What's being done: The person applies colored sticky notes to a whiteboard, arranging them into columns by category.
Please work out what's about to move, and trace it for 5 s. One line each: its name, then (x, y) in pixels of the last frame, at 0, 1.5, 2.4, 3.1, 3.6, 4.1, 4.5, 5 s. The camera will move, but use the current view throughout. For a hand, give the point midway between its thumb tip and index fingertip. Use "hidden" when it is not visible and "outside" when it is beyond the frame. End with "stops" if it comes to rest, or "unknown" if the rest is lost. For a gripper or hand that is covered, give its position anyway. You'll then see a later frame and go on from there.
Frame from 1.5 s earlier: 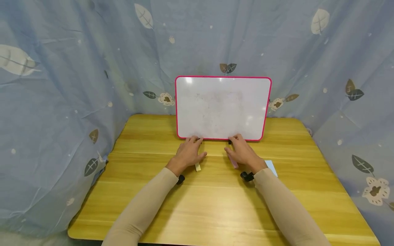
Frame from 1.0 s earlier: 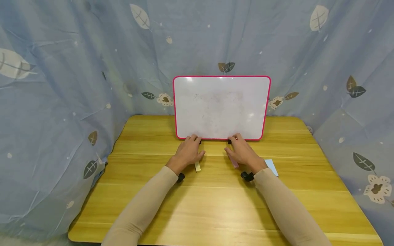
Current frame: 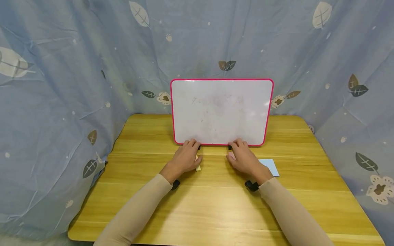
left hand: (199, 151) (201, 161) (196, 168) (196, 167) (194, 168) (195, 168) stops
right hand: (227, 149) (228, 157) (216, 158) (198, 169) (196, 170) (196, 166) (198, 165) (200, 159)

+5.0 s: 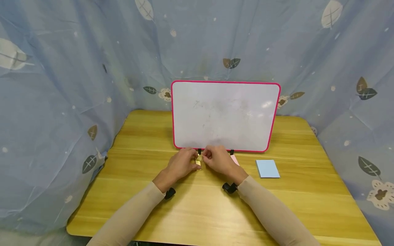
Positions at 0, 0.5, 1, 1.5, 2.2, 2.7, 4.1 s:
narrow yellow sticky note: (199, 158) (201, 155) (202, 152) (203, 149) (206, 131) (203, 118) (192, 97)
left hand: (197, 164) (197, 163) (199, 166) (199, 166) (199, 165) (196, 140) (183, 84)
right hand: (202, 158) (203, 153) (204, 150) (206, 147) (208, 132) (207, 123) (191, 106)

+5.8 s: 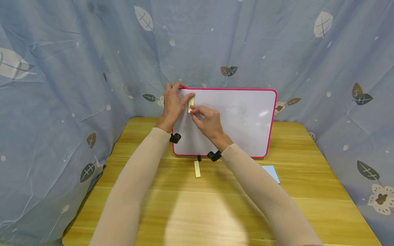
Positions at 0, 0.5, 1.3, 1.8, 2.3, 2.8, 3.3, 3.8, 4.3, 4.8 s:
left hand: (189, 91) (188, 93) (186, 97) (186, 109) (191, 133) (194, 163) (192, 171) stops
right hand: (190, 113) (190, 118) (196, 132) (199, 138) (201, 148) (198, 162) (197, 171) (195, 175) (195, 174) (198, 172)

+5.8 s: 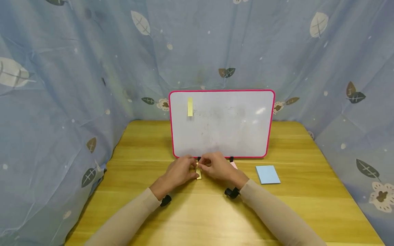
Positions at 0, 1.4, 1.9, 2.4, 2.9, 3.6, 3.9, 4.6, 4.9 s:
narrow yellow sticky note: (198, 168) (201, 162) (202, 160) (205, 152) (206, 144) (202, 135) (199, 132) (193, 130) (192, 128)
left hand: (195, 173) (197, 175) (198, 175) (197, 175) (198, 174) (189, 143) (182, 132) (182, 114) (182, 112)
right hand: (197, 168) (202, 159) (203, 157) (207, 152) (209, 145) (206, 139) (202, 138) (192, 137) (191, 134)

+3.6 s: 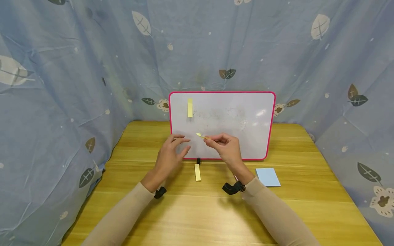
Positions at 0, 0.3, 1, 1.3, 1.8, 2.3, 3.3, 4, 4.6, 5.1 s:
narrow yellow sticky note: (202, 136) (198, 133) (192, 131) (191, 129) stops
left hand: (188, 145) (181, 133) (181, 115) (182, 113) (182, 111) (183, 111) (183, 110) (184, 108) (184, 112) (183, 115)
right hand: (205, 140) (201, 139) (191, 138) (190, 135) (189, 133) (188, 133) (188, 134) (188, 135) (188, 138) (192, 141)

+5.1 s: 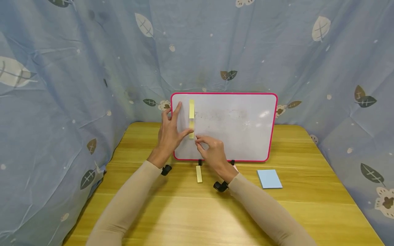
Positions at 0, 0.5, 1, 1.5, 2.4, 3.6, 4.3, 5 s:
left hand: (185, 117) (183, 124) (188, 139) (196, 154) (196, 175) stops
right hand: (194, 142) (197, 146) (202, 152) (206, 158) (208, 167) (196, 180) (197, 179) (198, 175)

